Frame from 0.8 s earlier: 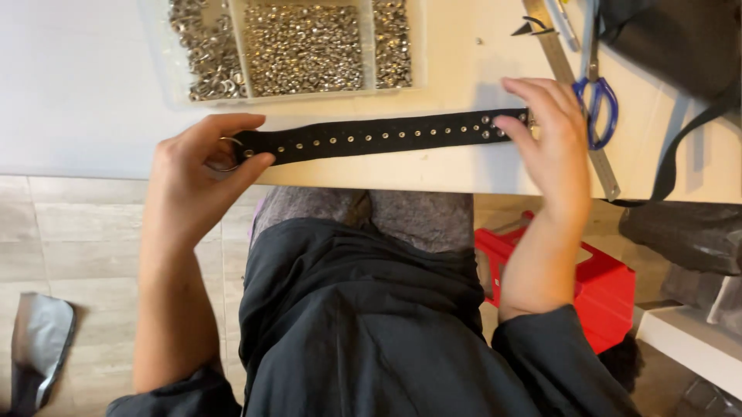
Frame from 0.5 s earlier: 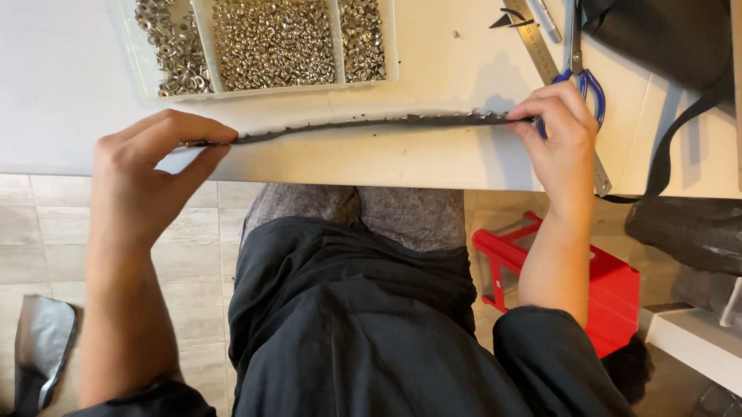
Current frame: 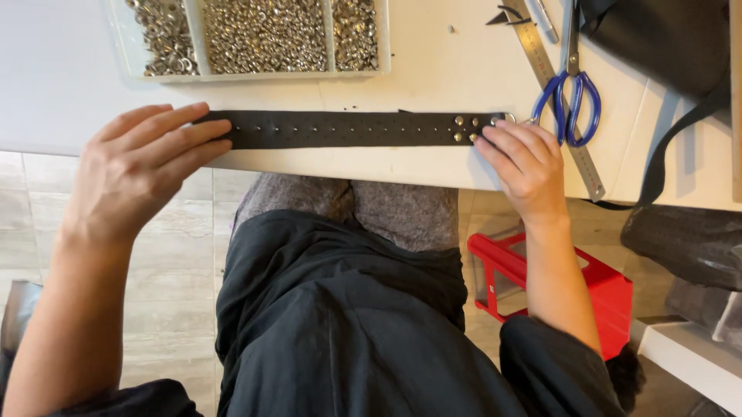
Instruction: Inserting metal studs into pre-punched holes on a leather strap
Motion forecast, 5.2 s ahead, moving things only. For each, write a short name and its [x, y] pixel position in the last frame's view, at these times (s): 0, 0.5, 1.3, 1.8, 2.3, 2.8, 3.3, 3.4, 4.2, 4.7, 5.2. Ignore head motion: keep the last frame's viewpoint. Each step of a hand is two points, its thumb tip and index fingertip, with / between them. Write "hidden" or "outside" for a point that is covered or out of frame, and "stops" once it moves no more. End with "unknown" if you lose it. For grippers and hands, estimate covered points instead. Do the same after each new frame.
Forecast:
black leather strap with metal ring: [350, 129] [333, 139] [323, 140] [334, 141] [334, 138] [339, 142] [352, 139] stops
small black leather scrap: [403, 111] [403, 111] [403, 111] [403, 111] [403, 111] [403, 111] [446, 51] [458, 40] stops
left hand: [201, 136]/[229, 139] [203, 144]/[211, 150] [187, 143]/[199, 143] [332, 236]/[352, 222] [376, 202]/[392, 187] [383, 198]/[400, 183] [377, 199]/[395, 184] [374, 198]/[386, 175] [363, 183]/[388, 153] [365, 188]/[386, 156] [391, 193]/[390, 158]
right hand: [487, 138]/[476, 140] [429, 117]/[420, 108] [398, 113]/[385, 110] [437, 188]/[441, 113] [452, 176]/[452, 133] [444, 172]/[438, 123] [431, 139]/[439, 68] [435, 169]/[433, 111] unknown

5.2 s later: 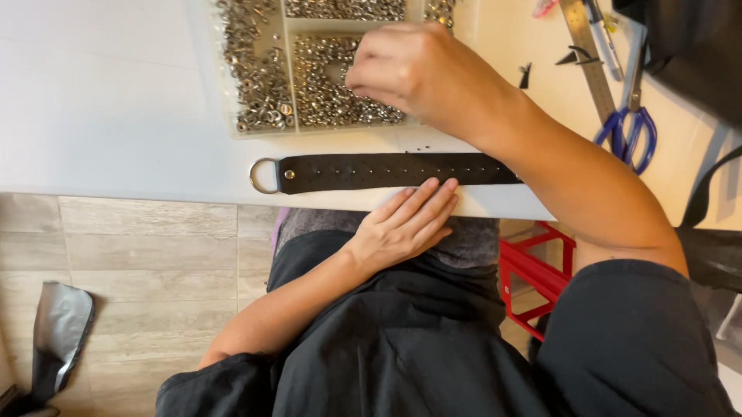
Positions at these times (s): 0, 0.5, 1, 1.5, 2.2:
small bunch of metal studs: [350, 81] [498, 130] [508, 131] [518, 137] [518, 137]
left hand: [453, 227]/[455, 194] [473, 227]/[473, 196] [469, 223]/[477, 197] [467, 224]/[476, 202] [477, 226]/[485, 203]
right hand: [358, 85]/[357, 85] [490, 133]/[492, 123] [496, 134]/[504, 115] [504, 131]/[506, 131] [498, 129]/[503, 123]

